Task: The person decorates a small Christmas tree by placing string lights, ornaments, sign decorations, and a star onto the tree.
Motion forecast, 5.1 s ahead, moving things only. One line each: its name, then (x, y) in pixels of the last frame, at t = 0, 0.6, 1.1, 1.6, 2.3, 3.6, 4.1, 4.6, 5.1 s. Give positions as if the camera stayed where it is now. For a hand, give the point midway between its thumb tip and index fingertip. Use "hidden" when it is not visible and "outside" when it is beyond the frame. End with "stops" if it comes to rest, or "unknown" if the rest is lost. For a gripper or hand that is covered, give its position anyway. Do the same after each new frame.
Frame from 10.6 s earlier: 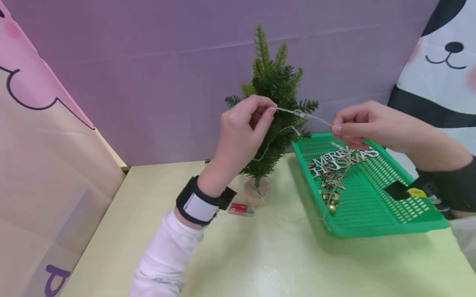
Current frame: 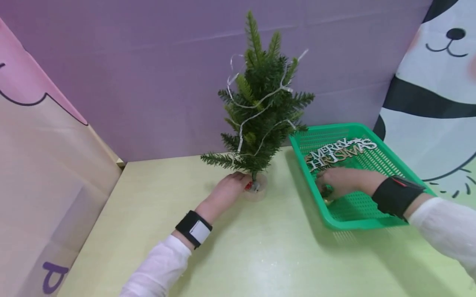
smooth gold ball ornament: (328, 200) (325, 195) (327, 187) (337, 171) (325, 169) (281, 181) (285, 175) (280, 178) (273, 178)
left hand: (247, 183) (255, 186) (258, 188) (284, 198) (312, 164) (271, 174) (272, 175) (272, 173) (268, 171)
right hand: (325, 199) (327, 202) (327, 188) (338, 175) (325, 171) (272, 169) (273, 163) (276, 162) (275, 166)

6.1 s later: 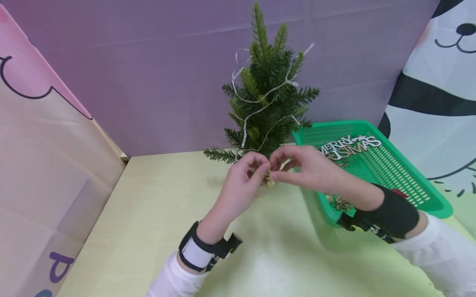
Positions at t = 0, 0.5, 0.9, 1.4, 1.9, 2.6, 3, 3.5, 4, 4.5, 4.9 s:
smooth gold ball ornament: (270, 180) (264, 169) (257, 158) (250, 147) (250, 143) (250, 149) (248, 148) (243, 154) (241, 156) (245, 156) (245, 156)
left hand: (271, 166) (264, 157) (254, 143) (246, 130) (248, 122) (248, 130) (245, 138) (250, 144) (249, 142) (258, 180) (253, 181)
right hand: (271, 172) (268, 155) (257, 147) (256, 137) (259, 131) (259, 134) (259, 138) (258, 141) (271, 138) (320, 146) (328, 174)

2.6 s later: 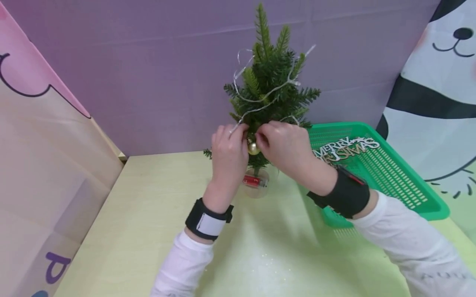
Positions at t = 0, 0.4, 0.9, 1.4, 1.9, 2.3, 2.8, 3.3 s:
smooth gold ball ornament: (254, 148) (252, 147) (246, 153) (245, 154) (249, 155) stops
left hand: (248, 130) (246, 138) (251, 144) (250, 142) (258, 180) (253, 181) (257, 182) (255, 186)
right hand: (260, 134) (260, 138) (259, 141) (272, 138) (320, 146) (327, 175) (324, 186) (323, 193)

